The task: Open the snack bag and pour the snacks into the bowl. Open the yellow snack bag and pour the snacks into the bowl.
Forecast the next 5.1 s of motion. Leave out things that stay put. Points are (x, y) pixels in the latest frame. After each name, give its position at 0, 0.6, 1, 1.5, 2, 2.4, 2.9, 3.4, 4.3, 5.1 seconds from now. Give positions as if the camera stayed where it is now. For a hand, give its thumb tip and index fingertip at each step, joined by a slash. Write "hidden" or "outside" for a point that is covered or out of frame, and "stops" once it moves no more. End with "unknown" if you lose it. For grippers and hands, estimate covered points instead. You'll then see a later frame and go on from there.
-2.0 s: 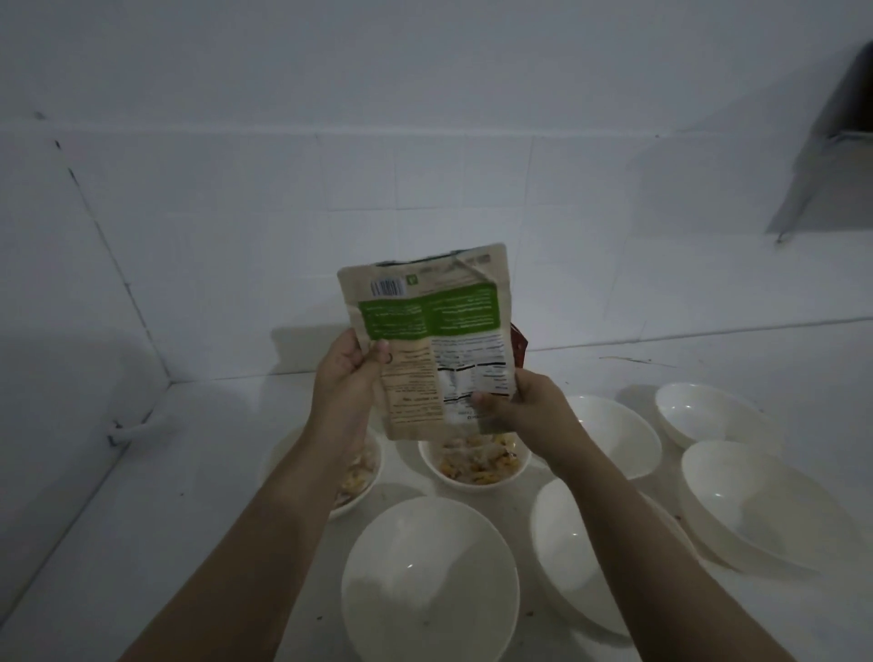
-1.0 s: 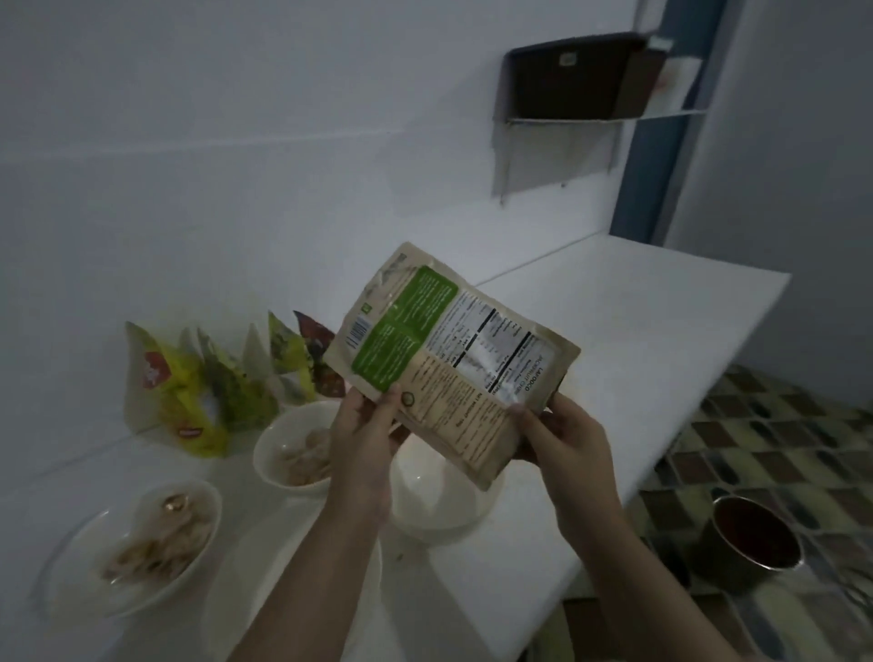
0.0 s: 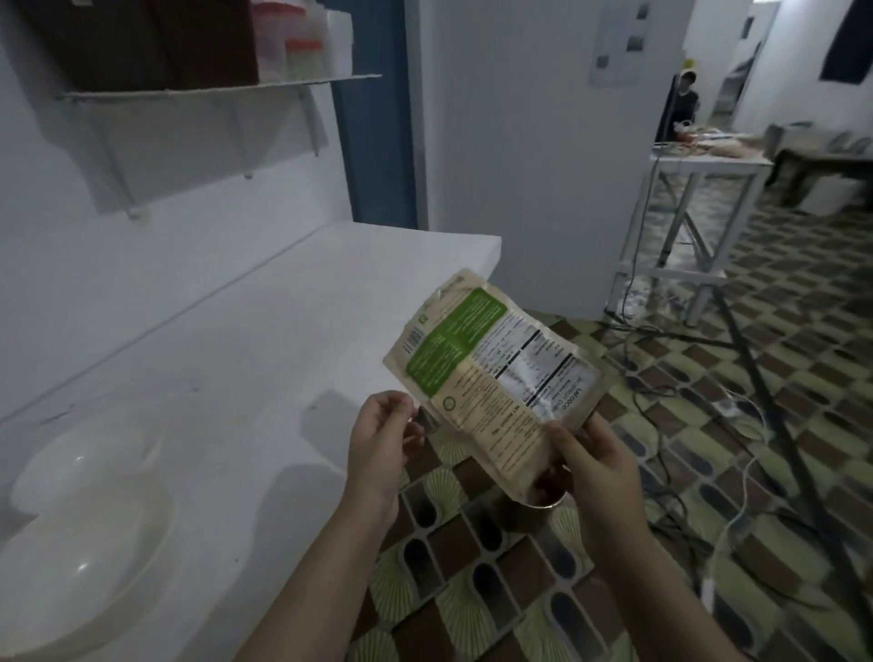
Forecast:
beige snack bag with green label: (496, 382) (591, 368) (584, 429) (542, 439) (542, 439) (542, 439) hidden hidden hidden hidden
left hand: (409, 401)/(414, 404) (517, 368)/(521, 368) (526, 403)/(529, 400) (505, 460)/(506, 455) (524, 390)/(525, 382) (480, 288)/(484, 280) (227, 341)/(235, 326) outside outside unknown
right hand: (554, 423)/(544, 414) (625, 398)/(614, 399) (607, 449)/(600, 449) (559, 484)/(551, 495) (572, 396)/(560, 391) (535, 280)/(522, 277) (320, 283)/(304, 290) outside outside outside

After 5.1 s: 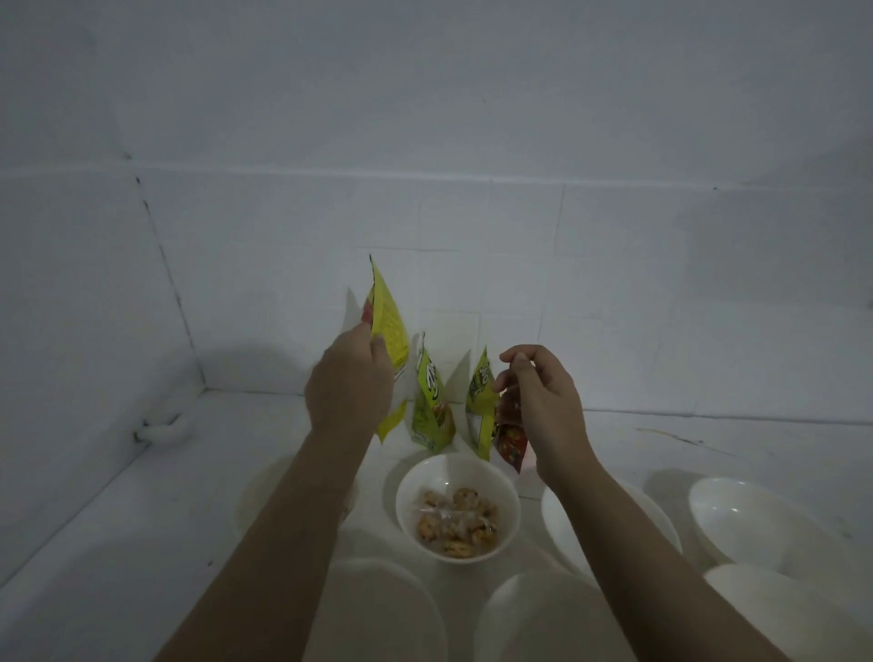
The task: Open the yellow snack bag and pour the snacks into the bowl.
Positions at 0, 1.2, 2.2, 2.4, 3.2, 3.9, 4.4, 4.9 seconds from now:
yellow Nabati snack bag: (387, 348) outside outside outside outside outside outside outside
left hand: (370, 329)/(370, 351) outside outside outside outside outside outside outside
right hand: (521, 359)/(501, 365) outside outside outside outside outside outside outside

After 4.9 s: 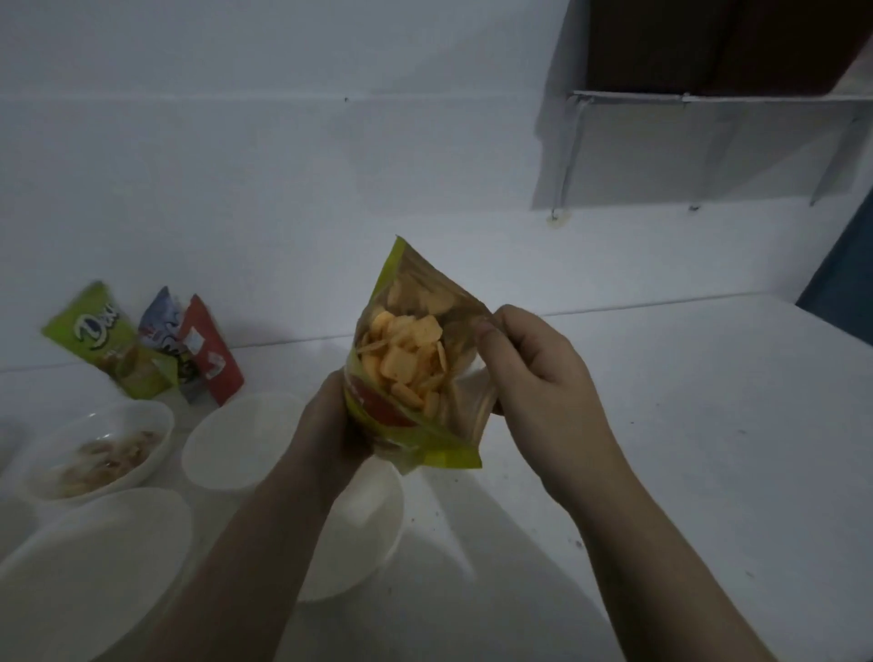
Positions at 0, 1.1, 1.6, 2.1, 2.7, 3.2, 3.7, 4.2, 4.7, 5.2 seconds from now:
yellow Nabati snack bag: (417, 366) (106, 385) (93, 380) (101, 386) (92, 385) (92, 384) (86, 383) (87, 380) (77, 375) (162, 370)
left hand: (373, 366)/(392, 377) (22, 386)/(65, 389) outside/(5, 386) outside outside outside outside outside outside (44, 344)/(76, 354)
right hand: (479, 320)/(483, 361) (129, 295)/(144, 311) (187, 319)/(181, 328) (209, 338)/(205, 342) (197, 331)/(192, 337) (194, 323)/(187, 331) (194, 329)/(185, 339) (194, 321)/(189, 333) (180, 304)/(173, 310) (259, 302)/(247, 306)

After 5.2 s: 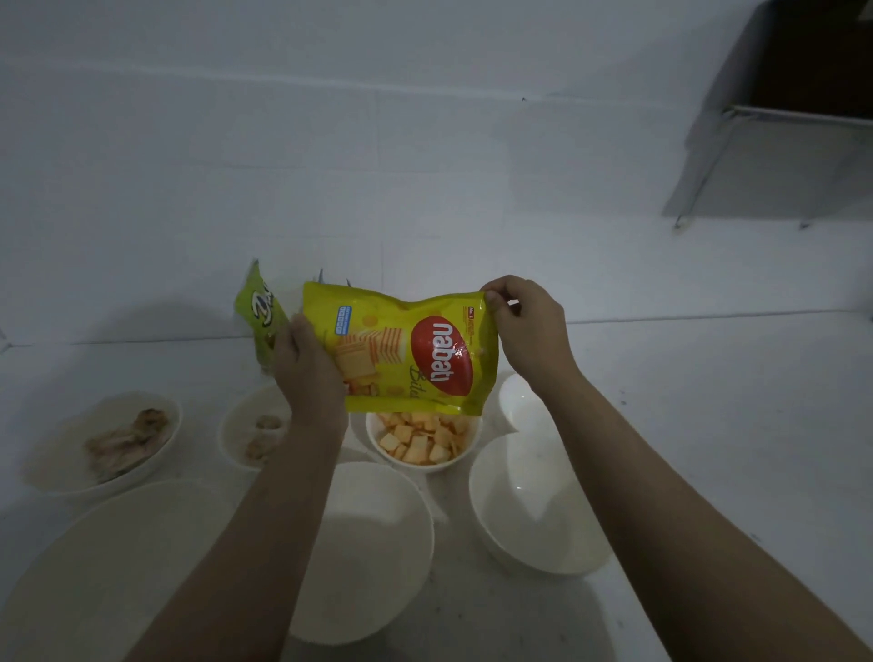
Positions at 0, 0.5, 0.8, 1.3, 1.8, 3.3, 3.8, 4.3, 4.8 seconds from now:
yellow Nabati snack bag: (401, 351) (490, 345) (513, 350) (520, 350) (522, 343) (565, 314) (586, 319) stops
left hand: (295, 319)/(321, 330) (394, 306)/(385, 292) (436, 299)/(459, 304) (450, 290)/(471, 306) (462, 278)/(435, 301) (555, 315)/(534, 304) (570, 304)/(549, 294) (575, 312)/(550, 291) (574, 319)/(552, 290)
right hand: (498, 292)/(481, 295) (579, 292)/(563, 295) (585, 324)/(571, 328) (585, 332)/(575, 337) (591, 323)/(581, 331) (630, 340)/(610, 334) (638, 311)/(604, 307) (644, 293)/(613, 294) (655, 278)/(622, 271)

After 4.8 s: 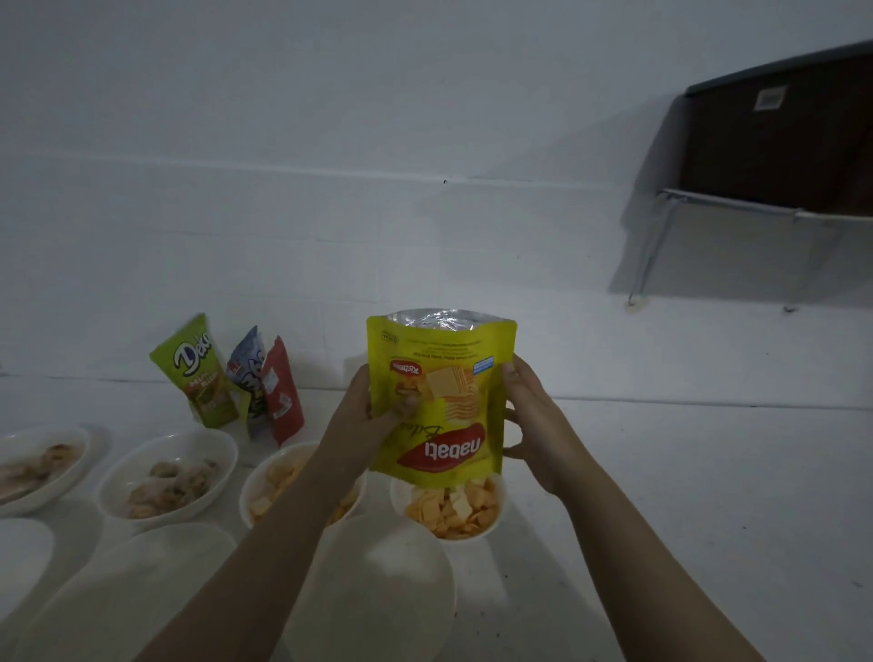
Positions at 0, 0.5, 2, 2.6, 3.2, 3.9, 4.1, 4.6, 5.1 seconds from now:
yellow Nabati snack bag: (441, 394) (432, 405) (403, 377) (391, 399) outside hidden outside outside outside
left hand: (421, 394)/(410, 363) (405, 354)/(409, 342) (349, 344)/(365, 332) (308, 387)/(329, 385) (649, 612)/(671, 604) outside outside outside outside
right hand: (505, 358)/(492, 348) (492, 363)/(470, 362) (443, 425)/(449, 416) (435, 464)/(436, 445) outside unknown

